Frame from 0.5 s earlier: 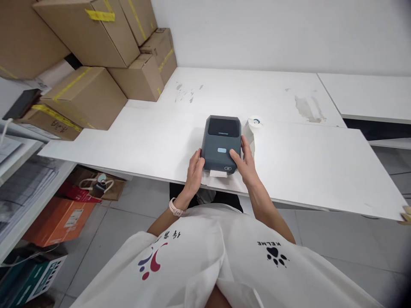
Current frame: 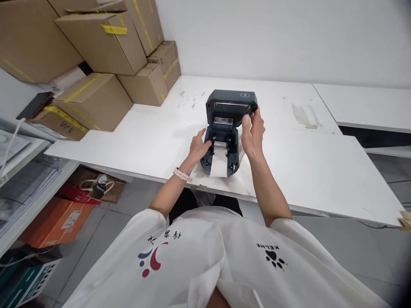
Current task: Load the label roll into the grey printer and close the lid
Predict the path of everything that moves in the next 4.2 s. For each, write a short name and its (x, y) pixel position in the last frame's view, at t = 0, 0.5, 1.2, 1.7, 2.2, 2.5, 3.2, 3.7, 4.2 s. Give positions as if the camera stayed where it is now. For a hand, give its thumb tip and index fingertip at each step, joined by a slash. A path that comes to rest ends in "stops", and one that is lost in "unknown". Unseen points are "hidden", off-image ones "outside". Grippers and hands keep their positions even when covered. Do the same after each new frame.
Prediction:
grey label printer: (224, 134) (225, 126) stops
large white label roll: (253, 129) (253, 129) (253, 129) (253, 129) (253, 129) (257, 129) (219, 141) stops
small white label roll: (220, 146) (220, 146) (221, 146) (262, 150) (258, 151) stops
left hand: (210, 141)/(207, 128) (212, 145)/(205, 129) (206, 146)/(207, 130) (206, 145)/(207, 130) (207, 145)/(207, 129) (207, 145)/(204, 129) (208, 144)/(200, 128) (209, 143)/(202, 130) (214, 153)/(202, 140)
right hand: (246, 116)/(251, 99) (238, 95)/(252, 81) (218, 148)/(211, 146) (262, 154)/(261, 146) (259, 139)/(263, 124) (252, 123)/(251, 122) (216, 146)/(214, 135) (211, 168)/(208, 158) (231, 145)/(227, 137)

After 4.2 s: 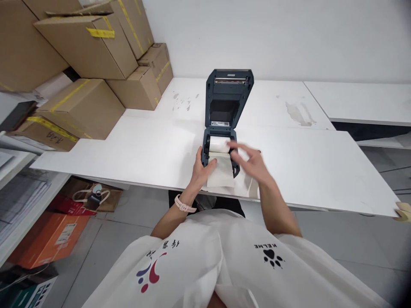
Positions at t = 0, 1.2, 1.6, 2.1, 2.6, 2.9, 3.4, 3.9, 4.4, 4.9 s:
grey label printer: (223, 124) (222, 147) (222, 148) (221, 148) (220, 148) (221, 147) (223, 130) (222, 123) stops
large white label roll: (220, 145) (220, 145) (220, 145) (220, 145) (220, 145) (220, 145) (220, 145) (220, 145) (223, 143) (252, 125)
left hand: (214, 156)/(201, 143) (211, 158)/(208, 149) (211, 159)/(206, 151) (218, 177)/(211, 188) (202, 163)/(200, 154) (202, 161)/(200, 151) (206, 142)/(202, 127) (206, 149)/(206, 134) stops
right hand: (232, 148)/(227, 140) (228, 161)/(236, 148) (228, 160)/(235, 147) (228, 158)/(234, 144) (224, 153)/(240, 135) (239, 158)/(240, 147) (246, 116)/(251, 97) (221, 128)/(221, 113) (224, 152)/(213, 132) (246, 132)/(250, 118)

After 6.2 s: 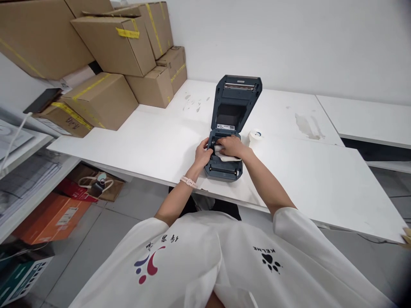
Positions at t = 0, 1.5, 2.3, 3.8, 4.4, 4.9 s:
grey label printer: (229, 128) (230, 128) (229, 130) (226, 151) (228, 148) (229, 130)
left hand: (211, 151)/(212, 138) (217, 149)/(212, 138) (213, 170)/(205, 159) (222, 181)/(219, 191) (203, 148)/(208, 140) (216, 150)/(210, 134)
right hand: (222, 150)/(217, 145) (227, 172)/(222, 168) (272, 77)/(249, 81) (227, 157)/(245, 142) (256, 152)/(252, 137) (249, 98)/(264, 80)

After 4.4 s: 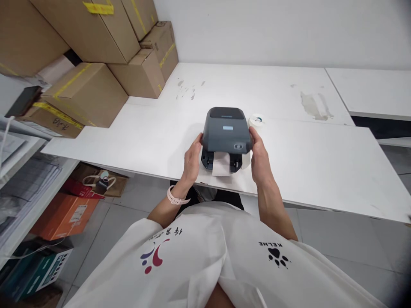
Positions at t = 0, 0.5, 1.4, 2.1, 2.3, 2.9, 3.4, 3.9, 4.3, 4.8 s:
grey label printer: (225, 139) (226, 119) (226, 115) stops
large white label roll: (256, 122) (256, 122) (256, 122) (256, 122) (256, 122) (256, 122) (262, 126) (220, 135) stops
small white label roll: (221, 142) (221, 142) (228, 144) (294, 148) (289, 159) (262, 143) stops
left hand: (196, 142)/(203, 132) (213, 142)/(206, 125) (207, 143)/(203, 124) (208, 142)/(205, 124) (207, 142)/(204, 125) (208, 142)/(204, 125) (208, 141)/(203, 124) (206, 142)/(202, 125) (208, 141)/(204, 125) (209, 138)/(205, 125)
right hand: (255, 143)/(251, 126) (246, 80)/(263, 55) (229, 147)/(219, 141) (289, 155)/(281, 151) (289, 165)/(292, 171) (268, 142)/(263, 132) (255, 121)/(255, 116) (219, 145)/(217, 134) (219, 157)/(214, 150) (218, 164)/(214, 157)

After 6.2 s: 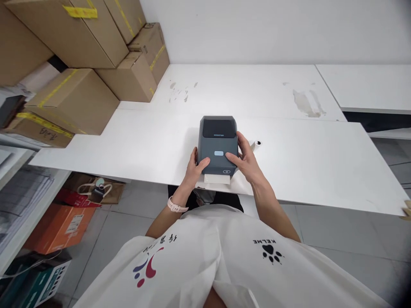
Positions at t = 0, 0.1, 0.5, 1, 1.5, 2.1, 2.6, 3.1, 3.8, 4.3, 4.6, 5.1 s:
grey label printer: (218, 145) (218, 145) (218, 144) (218, 146) (218, 146) (218, 146) (218, 127) (219, 119) stops
large white label roll: (216, 140) (216, 140) (216, 140) (216, 140) (216, 140) (216, 140) (216, 140) (216, 140) (259, 117) (250, 123) (249, 126) (249, 126)
small white label roll: (258, 144) (258, 144) (258, 144) (258, 144) (258, 144) (258, 144) (258, 144) (258, 144) (258, 144) (258, 144) (258, 144) (221, 132)
left hand: (209, 155)/(198, 144) (208, 156)/(196, 145) (208, 155)/(199, 144) (215, 177)/(213, 186) (191, 165)/(195, 161) (196, 158)/(197, 148) (203, 137)/(200, 123) (202, 146)/(201, 134) stops
right hand: (227, 152)/(236, 130) (226, 151)/(239, 131) (225, 152)/(236, 134) (224, 151)/(235, 132) (221, 151)/(238, 126) (239, 150)/(239, 140) (244, 104)/(255, 80) (231, 97)/(237, 75) (253, 135)/(244, 106) (246, 131)/(246, 115) (261, 143)/(262, 125) (219, 141)/(211, 129)

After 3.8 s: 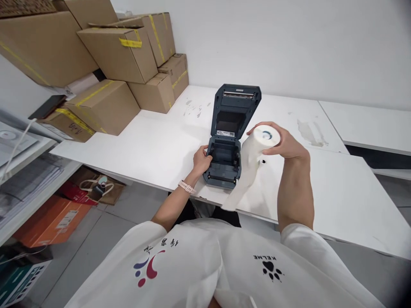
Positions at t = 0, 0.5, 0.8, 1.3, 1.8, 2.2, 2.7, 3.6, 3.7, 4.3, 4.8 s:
grey label printer: (228, 136) (228, 136) (228, 136) (229, 134) (228, 135) (228, 134) (228, 134) (228, 135) (228, 136) (225, 159) (224, 160)
large white label roll: (265, 139) (256, 143) stops
small white label roll: (263, 162) (263, 162) (263, 162) (229, 147) (219, 156) (221, 158) (221, 158) (221, 158) (221, 158) hidden hidden
left hand: (209, 159)/(210, 148) (210, 159)/(209, 147) (210, 159)/(209, 147) (209, 158)/(210, 148) (210, 158)/(210, 148) (211, 158)/(209, 148) (215, 157)/(211, 146) (219, 187)/(205, 166) (217, 185)/(205, 166) (219, 166)/(210, 156) (207, 179)/(204, 180)
right hand: (258, 153)/(253, 127) (252, 150)/(252, 135) (265, 163)/(267, 147) (227, 155)/(221, 144) (221, 161)/(214, 150) (216, 186)/(211, 177) (220, 185)/(214, 178) (278, 89)/(259, 83) (275, 83)/(250, 84) (232, 166)/(245, 148) (230, 167)/(244, 153)

